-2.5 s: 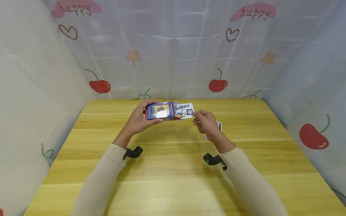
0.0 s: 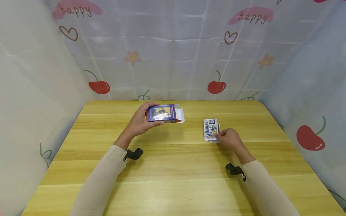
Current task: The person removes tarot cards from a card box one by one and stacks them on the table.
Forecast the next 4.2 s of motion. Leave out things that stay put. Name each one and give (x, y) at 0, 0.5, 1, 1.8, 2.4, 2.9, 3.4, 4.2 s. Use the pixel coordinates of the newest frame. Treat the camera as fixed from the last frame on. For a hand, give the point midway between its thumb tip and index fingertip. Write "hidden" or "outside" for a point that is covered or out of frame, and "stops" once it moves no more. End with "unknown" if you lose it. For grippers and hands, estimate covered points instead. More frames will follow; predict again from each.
right hand: (220, 138) (219, 140) (213, 131) (180, 122) (189, 116) (190, 115) (185, 116) (194, 109)

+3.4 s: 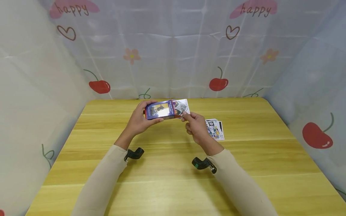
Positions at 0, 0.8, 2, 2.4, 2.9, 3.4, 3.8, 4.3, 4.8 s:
tarot card with gray arch and orange-robed figure: (180, 107) (184, 109) (204, 120) (212, 127) (211, 130) (210, 130) (213, 129) stops
right hand: (186, 115) (195, 108) (214, 135) (222, 136) (224, 139) (223, 139) (212, 127) (183, 119) (181, 121)

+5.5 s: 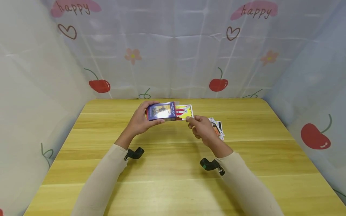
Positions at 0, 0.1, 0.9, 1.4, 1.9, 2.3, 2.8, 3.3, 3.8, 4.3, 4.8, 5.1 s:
yellow tarot card with red-robed magician: (183, 112) (184, 112) (188, 109) (187, 108) (194, 105) (205, 105) (212, 127) stops
right hand: (189, 119) (190, 120) (196, 110) (184, 120) (193, 117) (208, 118) (221, 135) (222, 139) (206, 125) (184, 119) (188, 117) (195, 115)

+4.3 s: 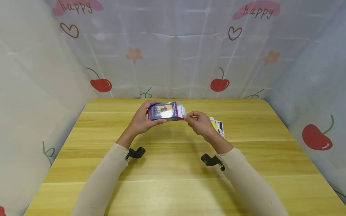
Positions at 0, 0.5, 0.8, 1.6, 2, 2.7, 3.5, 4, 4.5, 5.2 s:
tarot card with man in red tunic and green bush: (182, 112) (183, 111) (185, 111) (193, 108) (191, 110) (186, 104) (211, 128) stops
right hand: (186, 118) (190, 117) (196, 115) (201, 116) (198, 110) (187, 118) (219, 139) (220, 139) (193, 119) (188, 119)

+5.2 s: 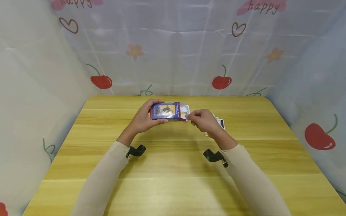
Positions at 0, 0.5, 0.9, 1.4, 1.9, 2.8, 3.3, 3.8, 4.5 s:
hanged man tarot card with blue shirt and red legs: (184, 112) (186, 110) (186, 110) (185, 108) (196, 106) (188, 105) (190, 104) (205, 112) (215, 123)
right hand: (189, 118) (196, 116) (188, 120) (186, 117) (203, 113) (192, 110) (183, 117) (210, 127) (223, 133)

